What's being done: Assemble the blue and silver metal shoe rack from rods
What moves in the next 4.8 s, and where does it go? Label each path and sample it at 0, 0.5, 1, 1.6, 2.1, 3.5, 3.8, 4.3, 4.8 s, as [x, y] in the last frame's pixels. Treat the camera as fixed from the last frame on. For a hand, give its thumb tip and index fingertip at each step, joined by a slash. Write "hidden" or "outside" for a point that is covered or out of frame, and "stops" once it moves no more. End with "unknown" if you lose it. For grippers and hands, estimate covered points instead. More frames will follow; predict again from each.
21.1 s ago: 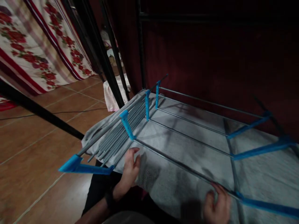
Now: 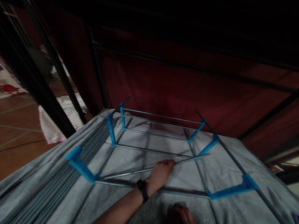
silver metal rod: [154, 168] [151, 152] [149, 154] [147, 153] [148, 152] [148, 148] [152, 150] [153, 151] [155, 153]
blue and silver shoe rack frame: [154, 152] [154, 152] [154, 152] [154, 152] [154, 152] [156, 146] [150, 149] stops
left hand: [171, 168]/[175, 165] [163, 158]/[169, 156] [166, 156]/[166, 154] [169, 152]/[173, 151] [170, 152]/[175, 152] [173, 150]/[175, 152] [174, 152]/[175, 151] unknown

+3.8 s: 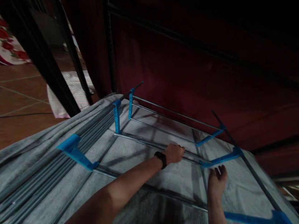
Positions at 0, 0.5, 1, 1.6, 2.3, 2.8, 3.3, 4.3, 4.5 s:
silver metal rod: [156, 147] [159, 149] [161, 152] [165, 148] [165, 147] stops
right hand: [211, 168]/[221, 164] [165, 144]/[159, 135] [133, 142]/[130, 139] [123, 136]/[120, 135] [120, 133]/[119, 134] [121, 132]/[119, 133] [121, 131]/[120, 132] [121, 132]/[121, 132] [123, 131]/[124, 132]

